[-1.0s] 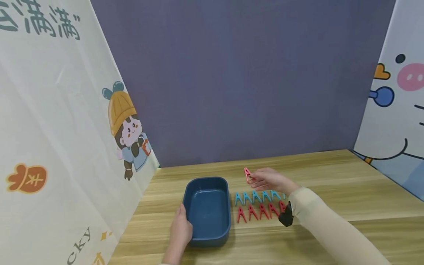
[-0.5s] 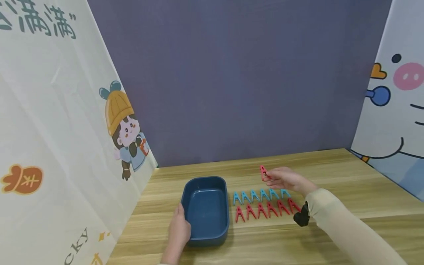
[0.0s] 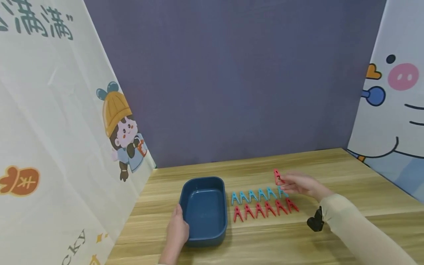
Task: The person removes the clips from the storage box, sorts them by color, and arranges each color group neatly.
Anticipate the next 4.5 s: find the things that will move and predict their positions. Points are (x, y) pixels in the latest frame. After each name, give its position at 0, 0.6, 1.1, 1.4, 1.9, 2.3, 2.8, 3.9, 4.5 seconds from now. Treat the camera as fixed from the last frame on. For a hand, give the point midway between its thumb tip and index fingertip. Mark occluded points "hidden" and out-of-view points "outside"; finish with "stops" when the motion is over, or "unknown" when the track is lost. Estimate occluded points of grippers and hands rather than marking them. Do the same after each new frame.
red plastic clothespin: (278, 177) (292, 182) (299, 187) (300, 190) (302, 196) (303, 200) (303, 202) (303, 202) hidden
right hand: (284, 179) (297, 186) (303, 191) (306, 196) (309, 200) (311, 206) stops

